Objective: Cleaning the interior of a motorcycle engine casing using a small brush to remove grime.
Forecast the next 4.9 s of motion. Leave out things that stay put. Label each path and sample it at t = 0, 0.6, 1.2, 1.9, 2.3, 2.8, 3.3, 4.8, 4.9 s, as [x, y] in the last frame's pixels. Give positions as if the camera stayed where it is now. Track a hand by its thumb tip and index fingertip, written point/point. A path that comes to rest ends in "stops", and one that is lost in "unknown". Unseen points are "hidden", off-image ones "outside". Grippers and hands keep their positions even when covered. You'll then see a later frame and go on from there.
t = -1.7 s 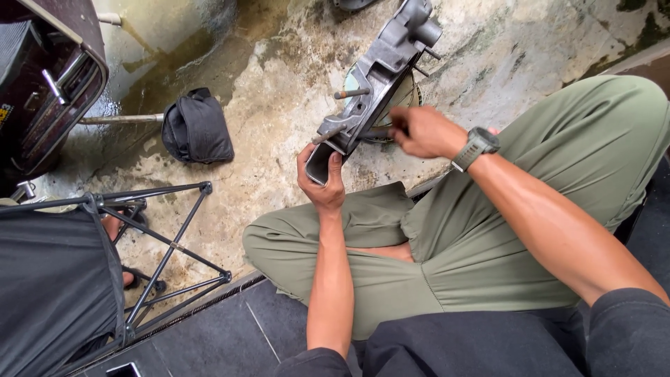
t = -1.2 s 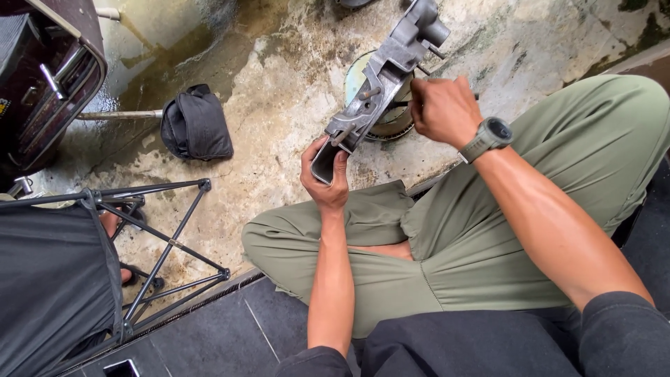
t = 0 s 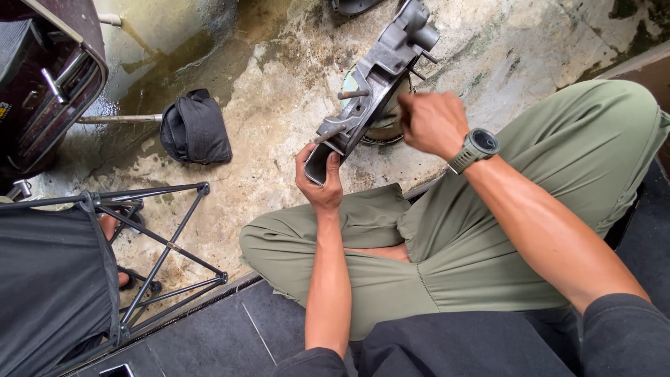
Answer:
small black-handled brush: [407, 115] [394, 127] [404, 112] [387, 124] [396, 114] [401, 115] [398, 120] [390, 125] [381, 134]
right hand: [403, 121]/[408, 120] [393, 123]/[397, 123] [391, 118]/[398, 115] [385, 119]/[384, 121] [387, 117]/[389, 116] [396, 124]/[388, 121] [388, 128]/[384, 124] [372, 129]/[380, 131] [371, 130]/[378, 133]

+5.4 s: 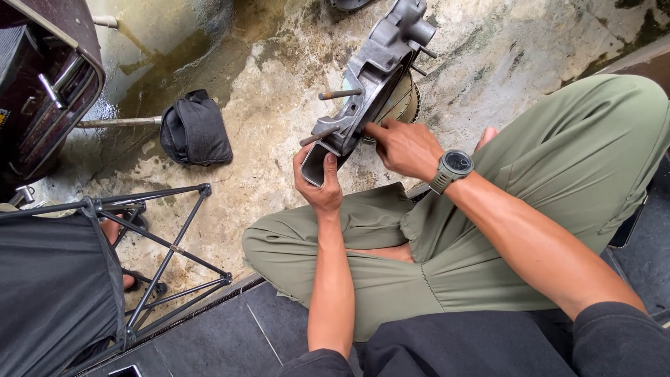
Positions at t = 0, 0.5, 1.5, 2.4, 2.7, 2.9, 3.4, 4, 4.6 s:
right hand: [381, 137]/[369, 131] [378, 149]/[374, 148] [382, 142]/[378, 139] [384, 140]/[376, 140] [382, 147]/[376, 144] [382, 147]/[375, 145] [379, 146]/[374, 143] [378, 148]/[375, 148] [378, 147]/[369, 146]

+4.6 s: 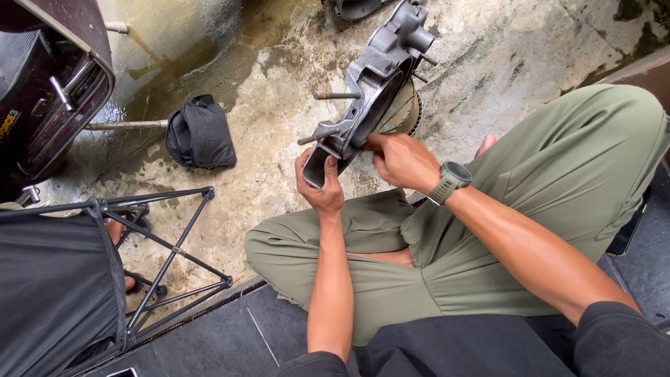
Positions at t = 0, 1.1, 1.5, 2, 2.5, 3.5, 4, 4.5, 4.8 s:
small black-handled brush: [382, 149] [386, 149] [375, 155] [373, 156] [375, 155] [382, 147] [392, 139] [401, 126] [395, 136]
right hand: [380, 153]/[371, 151] [379, 155]/[372, 153] [377, 157]/[367, 155] [374, 158]/[364, 156] [375, 159]/[365, 154] [380, 155]/[373, 147] [387, 146]/[379, 144] [394, 133]/[389, 130] [388, 137]/[383, 137]

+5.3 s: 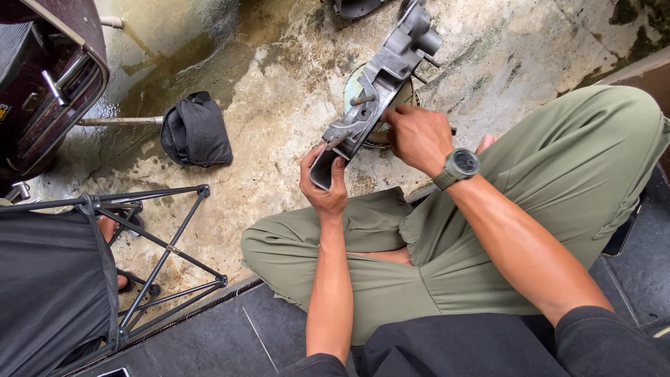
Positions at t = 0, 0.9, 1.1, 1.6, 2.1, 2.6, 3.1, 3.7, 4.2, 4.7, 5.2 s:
small black-handled brush: [406, 124] [405, 117] [400, 125] [410, 115] [401, 127] [409, 123] [421, 114] [421, 117] [413, 118] [419, 95] [422, 103]
right hand: [392, 128]/[391, 127] [395, 120]/[382, 120] [391, 124]/[381, 126] [394, 120]/[386, 124] [390, 125]/[386, 132] [395, 129]/[390, 128] [406, 118]/[403, 118] [410, 118]/[410, 116] [403, 126]/[407, 120] [412, 102]/[413, 94] [421, 105]/[420, 98]

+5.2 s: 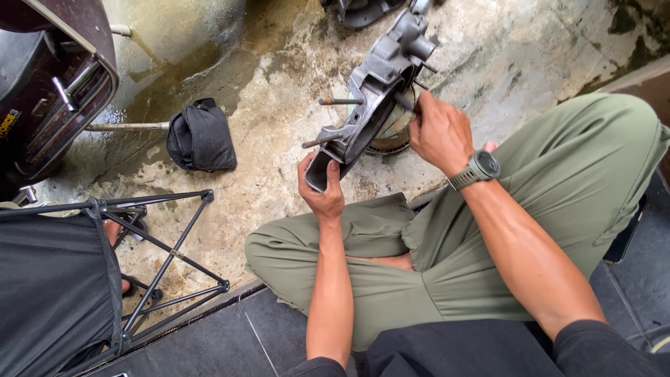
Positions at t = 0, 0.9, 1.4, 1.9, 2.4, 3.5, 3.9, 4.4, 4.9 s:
small black-handled brush: [422, 114] [420, 111] [417, 114] [407, 126] [408, 119] [393, 133] [389, 132] [383, 151] [378, 145]
right hand: [421, 116]/[420, 110] [419, 115]/[418, 106] [417, 121]/[417, 112] [410, 126]/[408, 117] [407, 122]/[404, 114] [383, 137]/[387, 128] [379, 139]/[383, 129] [377, 153]/[379, 145] [371, 147]/[377, 147]

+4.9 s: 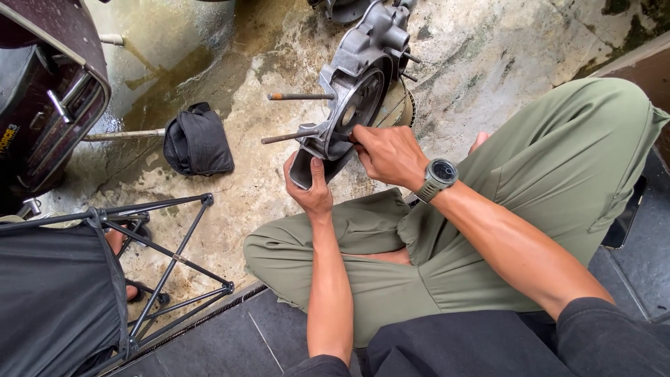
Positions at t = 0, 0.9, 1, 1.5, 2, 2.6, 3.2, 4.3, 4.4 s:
small black-handled brush: [367, 143] [384, 125] [390, 118] [396, 117] [379, 140] [387, 127] [398, 136] [389, 133] [375, 149]
left hand: [316, 158]/[304, 152] [318, 160]/[306, 154] [317, 159]/[304, 153] [316, 158]/[304, 153] [321, 158]/[309, 152] [315, 158]/[303, 153] [304, 167]/[298, 150] [293, 175]/[297, 151] [294, 175]/[298, 152]
right hand: [360, 147]/[366, 146] [361, 134]/[362, 136] [368, 126]/[370, 125] [368, 121]/[376, 123] [363, 145]/[366, 145] [366, 130]/[373, 133] [376, 143]/[374, 138] [383, 142]/[378, 134] [375, 152]/[370, 142]

